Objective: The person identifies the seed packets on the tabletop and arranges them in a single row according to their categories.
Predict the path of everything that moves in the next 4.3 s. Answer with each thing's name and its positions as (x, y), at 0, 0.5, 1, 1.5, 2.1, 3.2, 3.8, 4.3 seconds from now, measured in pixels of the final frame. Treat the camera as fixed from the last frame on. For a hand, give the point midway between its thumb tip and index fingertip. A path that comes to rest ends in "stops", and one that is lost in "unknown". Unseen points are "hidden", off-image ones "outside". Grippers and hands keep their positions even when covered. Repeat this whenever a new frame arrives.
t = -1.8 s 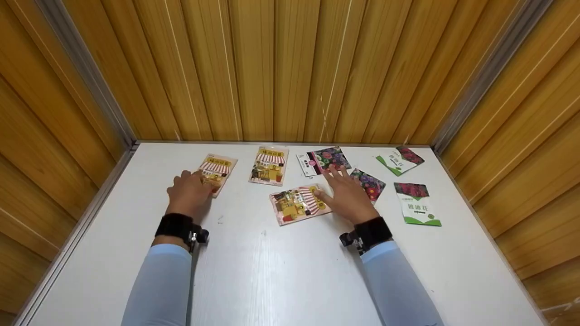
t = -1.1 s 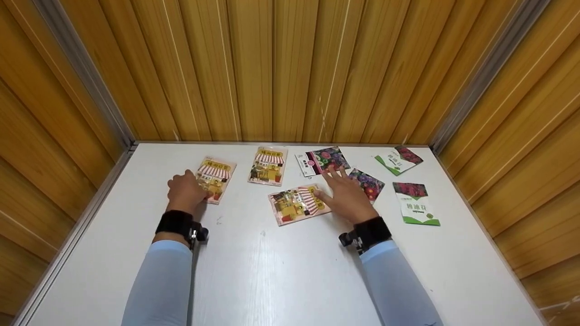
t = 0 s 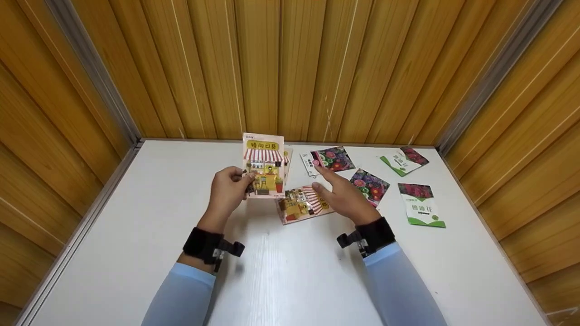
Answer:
pink and yellow sunflower seed packet: (264, 166) (282, 169) (292, 168) (296, 167) (297, 167) (277, 163) (222, 177) (200, 188)
left hand: (256, 179) (274, 185) (282, 188) (284, 185) (285, 184) (266, 175) (213, 178) (188, 192)
right hand: (318, 177) (312, 179) (316, 183) (322, 182) (324, 184) (315, 183) (322, 196) (320, 209)

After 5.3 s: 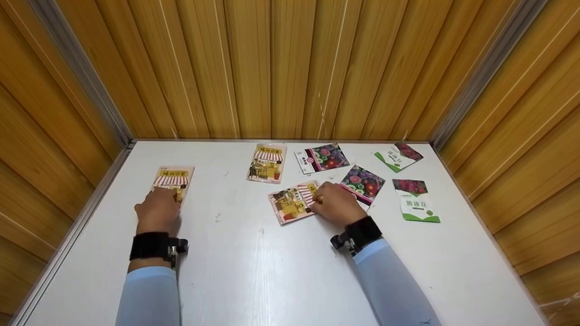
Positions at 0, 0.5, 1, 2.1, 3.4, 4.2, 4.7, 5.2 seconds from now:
pink and yellow sunflower seed packet: (169, 188) (154, 192) (150, 193) stops
pink and yellow sunflower seed packet: (298, 202) (297, 202) (296, 204) (284, 225) (219, 202) (197, 189) (188, 190) (187, 190)
left hand: (181, 208) (164, 214) (166, 205) (276, 239) (227, 221) (206, 208) (199, 211) (199, 209)
right hand: (317, 207) (317, 209) (317, 211) (305, 220) (301, 213) (270, 205) (270, 202) (277, 206)

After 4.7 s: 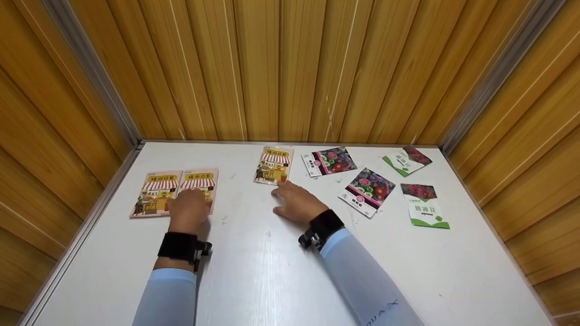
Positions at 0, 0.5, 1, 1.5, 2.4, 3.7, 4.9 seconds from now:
pink and yellow sunflower seed packet: (274, 166) (274, 170) (274, 185) (273, 188) (241, 188) (232, 189) (231, 193)
left hand: (206, 213) (206, 211) (264, 206) (273, 215) (247, 209) (239, 210) (256, 222)
right hand: (277, 205) (284, 209) (285, 223) (287, 223) (286, 228) (287, 221) (315, 187)

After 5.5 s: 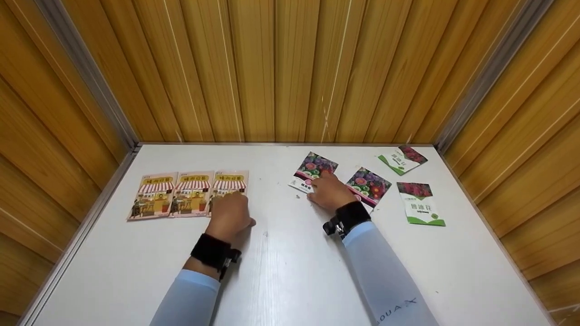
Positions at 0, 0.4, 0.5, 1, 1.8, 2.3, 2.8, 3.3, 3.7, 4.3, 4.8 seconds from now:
purple floral seed packet: (314, 173) (297, 189) (293, 190) (278, 193) (267, 192) stops
purple floral seed packet: (364, 191) (364, 191) (364, 191) (364, 191) (364, 191) (364, 191) (364, 191) (363, 191) (344, 190) (314, 193) (304, 193)
left hand: (254, 221) (258, 217) (261, 217) (278, 225) (268, 223) stops
right hand: (314, 194) (308, 203) (304, 205) (290, 211) (287, 219) (286, 220) (312, 200) (357, 192) (343, 197) (315, 204) (305, 204)

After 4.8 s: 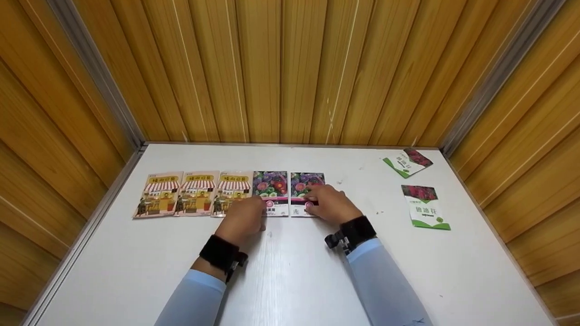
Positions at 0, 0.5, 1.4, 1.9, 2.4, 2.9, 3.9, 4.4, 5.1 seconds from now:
green and white seed packet: (425, 206) (425, 206) (425, 206) (425, 206) (419, 204) (388, 198) (346, 193) (340, 193) (338, 195)
left hand: (268, 225) (267, 224) (267, 221) (267, 221) (266, 220) (265, 218) (313, 228) (310, 233) (309, 232)
right hand: (310, 205) (313, 210) (330, 197) (389, 193) (426, 208) (392, 203) (348, 198) (341, 198) (339, 199)

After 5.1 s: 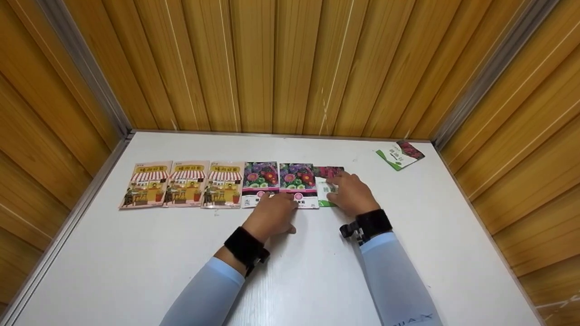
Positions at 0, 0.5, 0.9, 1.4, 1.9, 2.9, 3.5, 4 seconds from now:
green and white seed packet: (401, 155) (401, 155) (401, 155) (400, 154) (390, 158) (375, 180) (369, 185) hidden
right hand: (332, 191) (333, 190) (352, 179) (384, 171) (387, 175) (375, 186) (371, 191) unknown

